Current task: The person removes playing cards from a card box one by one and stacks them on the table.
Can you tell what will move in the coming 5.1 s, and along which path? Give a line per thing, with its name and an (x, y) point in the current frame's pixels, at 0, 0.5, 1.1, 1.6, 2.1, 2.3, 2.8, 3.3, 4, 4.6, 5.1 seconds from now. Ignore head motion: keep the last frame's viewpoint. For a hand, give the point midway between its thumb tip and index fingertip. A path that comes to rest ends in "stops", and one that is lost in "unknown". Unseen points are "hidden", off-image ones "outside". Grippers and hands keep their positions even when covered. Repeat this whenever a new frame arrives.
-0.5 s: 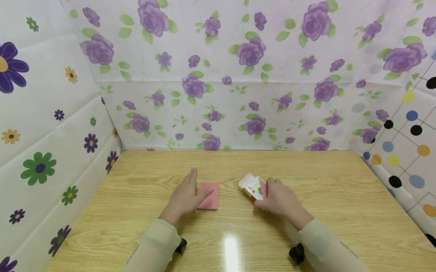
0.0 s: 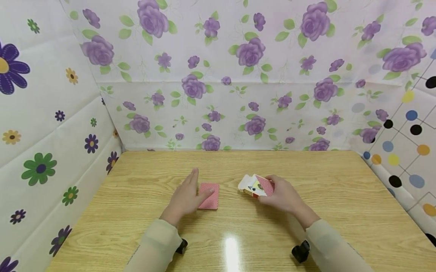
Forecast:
left hand: (203, 176) (208, 176) (213, 176) (217, 177) (221, 177) (223, 176) (228, 174) (230, 173) (231, 173) (235, 180) (239, 181)

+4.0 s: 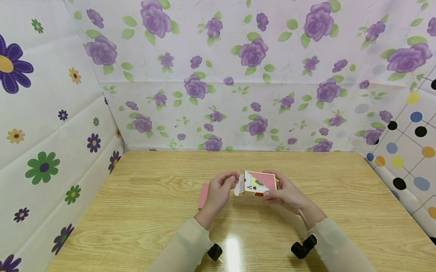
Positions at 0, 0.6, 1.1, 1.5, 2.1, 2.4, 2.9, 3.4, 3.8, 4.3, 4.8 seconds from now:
red-backed playing card: hidden hidden hidden hidden (242, 184) (241, 184) (239, 184) (237, 184) (237, 183) (236, 182) (226, 179)
left hand: (233, 174) (237, 180) (241, 182) (241, 183) (238, 183) (236, 183) (230, 183) (227, 183) (228, 182) (223, 180) (211, 175)

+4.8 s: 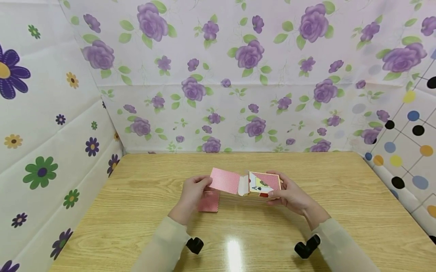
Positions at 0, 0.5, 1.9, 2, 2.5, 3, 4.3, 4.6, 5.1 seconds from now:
red-backed playing card: (224, 181) (214, 184) (203, 191) (203, 191) (202, 193) (204, 194) (204, 193) (204, 194) (205, 199)
left hand: (210, 177) (202, 175) (200, 178) (200, 178) (202, 179) (205, 180) stops

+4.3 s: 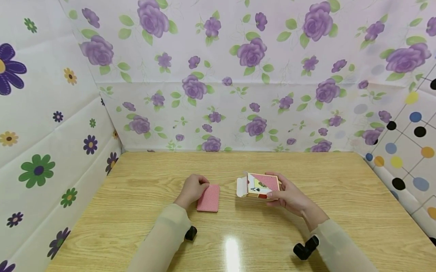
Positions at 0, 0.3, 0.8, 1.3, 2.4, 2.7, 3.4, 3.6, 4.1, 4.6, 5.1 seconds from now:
left hand: (207, 183) (207, 183) (206, 181) (204, 176) (214, 176) (220, 176) (228, 176) (230, 176) (235, 181) (240, 183) (241, 185)

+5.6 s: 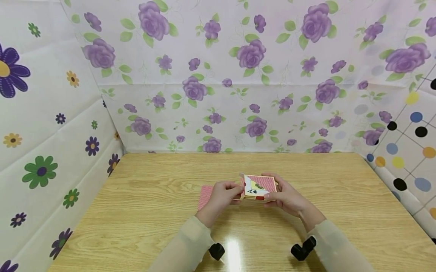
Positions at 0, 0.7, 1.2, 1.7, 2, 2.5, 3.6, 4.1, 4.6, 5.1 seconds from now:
red-backed playing card: (242, 186) (242, 187) (240, 186) (238, 185) (236, 185) (233, 185) (215, 189) (210, 193) (208, 196) (208, 197)
left hand: (240, 187) (236, 186) (232, 184) (227, 183) (226, 183) (217, 179) (203, 176) (204, 177) (205, 180) (207, 182)

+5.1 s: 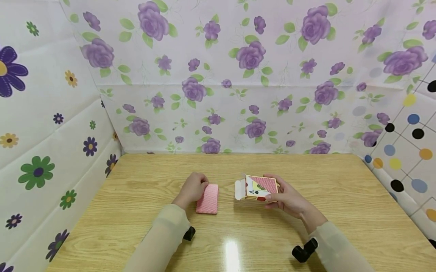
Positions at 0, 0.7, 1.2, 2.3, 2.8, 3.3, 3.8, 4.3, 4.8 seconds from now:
left hand: (206, 183) (207, 185) (207, 185) (208, 176) (217, 177) (228, 180) (232, 183) (239, 185) (240, 186)

